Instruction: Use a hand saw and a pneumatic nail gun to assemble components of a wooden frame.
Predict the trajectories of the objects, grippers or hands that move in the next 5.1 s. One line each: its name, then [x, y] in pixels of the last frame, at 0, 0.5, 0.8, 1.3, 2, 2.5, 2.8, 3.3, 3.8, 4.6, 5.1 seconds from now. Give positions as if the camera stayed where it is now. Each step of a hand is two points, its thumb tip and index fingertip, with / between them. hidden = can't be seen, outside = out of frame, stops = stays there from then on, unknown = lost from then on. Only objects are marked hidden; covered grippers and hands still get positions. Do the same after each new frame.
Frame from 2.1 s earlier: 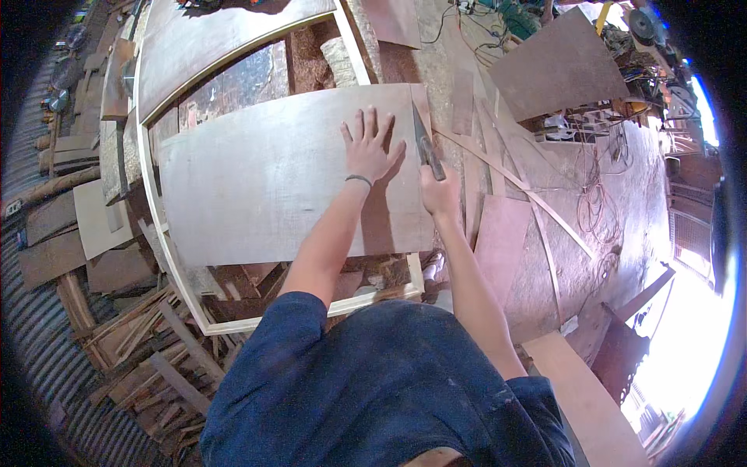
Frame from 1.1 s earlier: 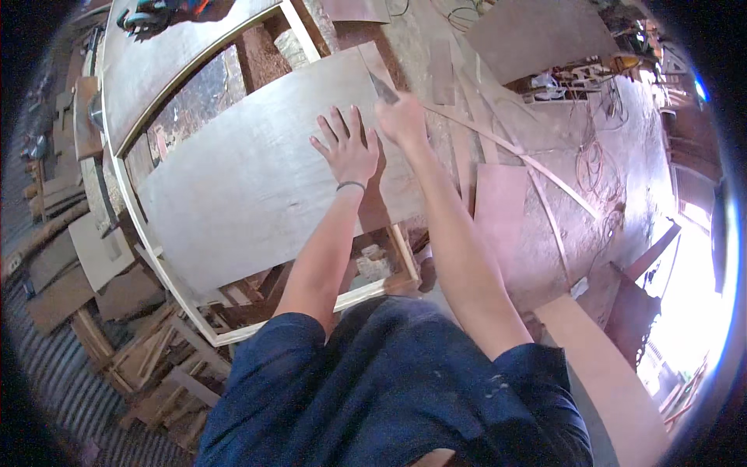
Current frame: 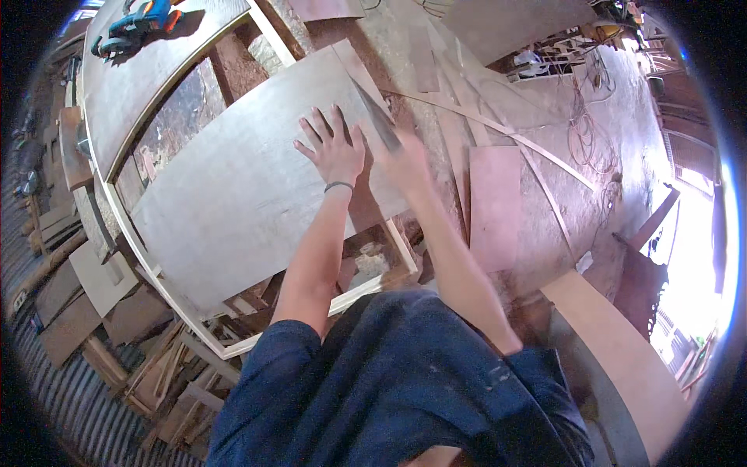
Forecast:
hand saw: [376, 116] [371, 109] [413, 183] [428, 208] [386, 134] [365, 120] [391, 185] [370, 141] [366, 131] [414, 247] [429, 280]
pale plywood panel: [261, 187] [259, 186] [259, 187] [259, 184] [250, 178] [244, 173] [243, 172] [240, 167] [243, 166] [249, 164] [250, 166]
right hand: [375, 140]/[382, 136] [367, 123]/[379, 122] [434, 230]/[432, 223] [460, 271]/[458, 254] [386, 150]/[393, 145] [363, 141]/[368, 140] [399, 210]/[402, 201] [363, 157]/[368, 145] [357, 136]/[369, 137] [423, 272]/[423, 254] [432, 303]/[433, 292]

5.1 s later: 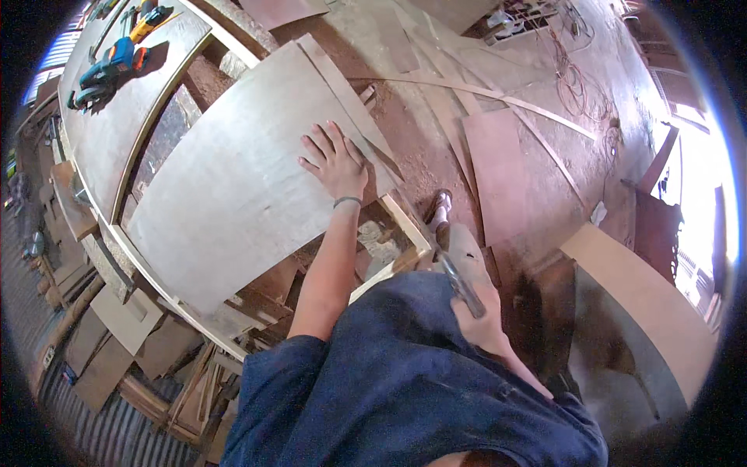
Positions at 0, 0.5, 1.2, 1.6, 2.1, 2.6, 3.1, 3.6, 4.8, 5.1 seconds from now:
hand saw: [441, 257] [340, 134] [387, 168] [397, 201] [334, 122] [333, 107] [338, 113] [344, 119] [361, 136] [393, 179]
pale plywood panel: [245, 179] [222, 171] [225, 170] [218, 169] [210, 167] [215, 166] [213, 167] [218, 167] stops
left hand: [347, 141]/[329, 123] [328, 122]/[306, 108] [338, 132]/[317, 117] unknown
right hand: [447, 279]/[447, 267] [350, 162]/[354, 159] [422, 228]/[426, 226] [413, 237]/[419, 241] [339, 141]/[346, 140] [338, 128]/[346, 132] [343, 138]/[352, 139] [349, 137]/[358, 140] [376, 169]/[382, 171] [425, 230]/[430, 227]

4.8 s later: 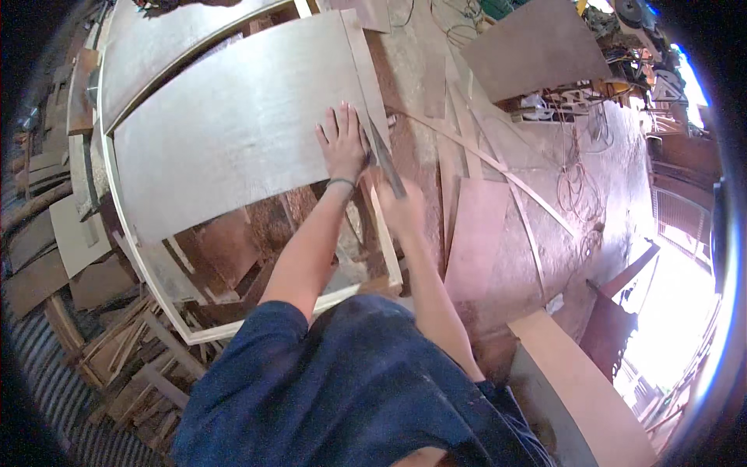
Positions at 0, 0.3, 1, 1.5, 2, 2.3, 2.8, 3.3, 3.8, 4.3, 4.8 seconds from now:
hand saw: [384, 158] [398, 206] [493, 307] [521, 271] [542, 240] [533, 168] [462, 19] outside outside stops
pale plywood panel: [236, 125] [238, 128] [235, 123] [223, 123] [236, 148] [240, 145] [244, 144] [248, 125] [262, 108] [261, 113] [238, 108]
left hand: [361, 128]/[350, 107] [361, 125]/[350, 106] [380, 143]/[381, 119] [375, 155]/[374, 152] [361, 212]/[345, 223] [375, 200]/[362, 205] [382, 210]/[375, 212] [402, 189]/[402, 186] [436, 168]/[432, 167] [447, 218]/[447, 222] [375, 143]/[369, 145]
right hand: [387, 191]/[390, 196] [411, 262]/[415, 262] [480, 323]/[475, 326] [491, 315]/[486, 318] [536, 233]/[535, 239] [535, 182]/[538, 190] [510, 61]/[510, 68] outside [330, 10]/[350, 12] [337, 11]/[358, 13] [313, 7]/[315, 7]

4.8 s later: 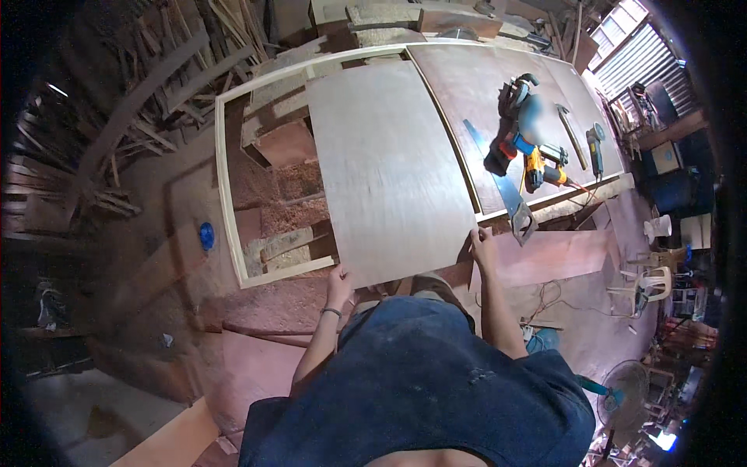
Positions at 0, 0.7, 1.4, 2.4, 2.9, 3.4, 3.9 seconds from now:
pale plywood panel: [391, 169] [383, 146] [384, 151] [388, 165] [380, 148] [369, 161] [371, 157]
left hand: [353, 273]/[352, 268] [355, 235]/[347, 228] [357, 235]/[352, 232] [362, 235]/[346, 220] [365, 236]/[350, 225] [368, 228]/[352, 221] [387, 184]/[370, 154]
right hand: [473, 228]/[475, 230] [470, 204]/[473, 198] [470, 212]/[473, 205] [453, 219]/[472, 203] [431, 225]/[450, 203] [509, 201]/[510, 192] [543, 173]/[539, 155]

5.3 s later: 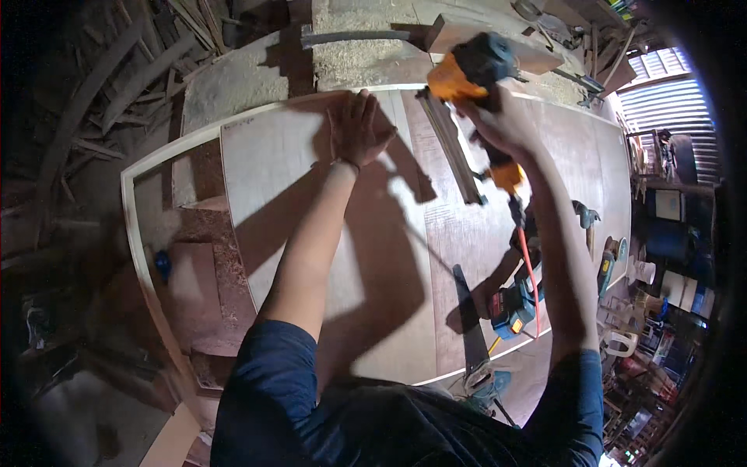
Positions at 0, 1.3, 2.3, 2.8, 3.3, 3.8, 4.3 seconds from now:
yellow pneumatic nail gun: [476, 99] [427, 87] [578, 357] [410, 442] [384, 454] outside outside
orange air hose: [531, 280] [512, 229] [446, 358] [427, 385] [443, 394] [371, 449] [353, 452]
left hand: [392, 130]/[373, 95] [392, 127]/[382, 93] [378, 125]/[367, 99] [346, 251]/[328, 218] [401, 418]/[407, 409] [374, 454]/[378, 451] [321, 453]/[321, 446]
right hand: [459, 102]/[464, 99] [414, 83]/[418, 83] [569, 372]/[574, 363] [418, 437]/[413, 440] [383, 454]/[385, 450] outside outside

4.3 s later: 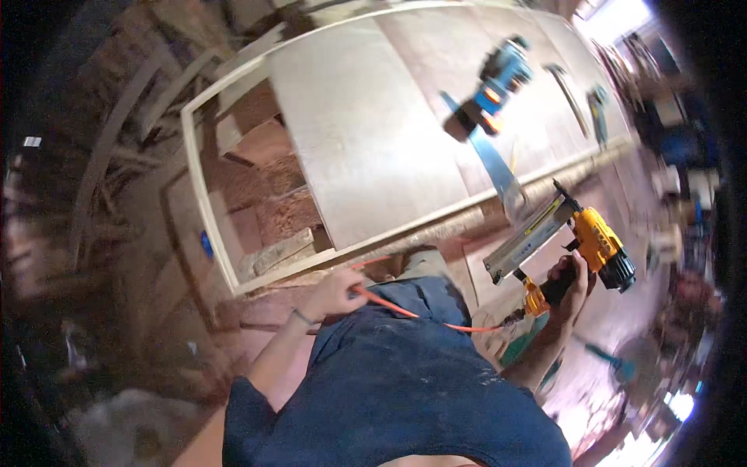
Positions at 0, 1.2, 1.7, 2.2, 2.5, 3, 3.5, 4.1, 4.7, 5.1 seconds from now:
pale plywood panel: [362, 134] [370, 121] [401, 126] [383, 119] [384, 119] [376, 121] [369, 120] [358, 118] stops
yellow pneumatic nail gun: [572, 248] [326, 65] [279, 42] [281, 39] [285, 34] [304, 26] [302, 26] [332, 13] [326, 17] [355, 10]
orange air hose: [403, 311] [380, 136] [349, 102] [357, 104] [364, 97] [385, 99] [381, 99] [413, 99] [409, 100] [435, 102]
left hand: [362, 299]/[362, 291] [306, 97]/[308, 95] [328, 109]/[335, 116] [315, 102]/[322, 105] [315, 104]/[321, 111] [309, 103]/[308, 126] [301, 101]/[307, 114] [296, 98]/[301, 106] stops
right hand: [577, 251]/[573, 257] [319, 65]/[330, 63] [268, 43]/[275, 40] [269, 42]/[276, 41] [271, 37]/[279, 36] [291, 30]/[300, 31] [290, 29]/[300, 30] [321, 13]/[330, 14] [317, 16]/[327, 17] [343, 10]/[351, 9]

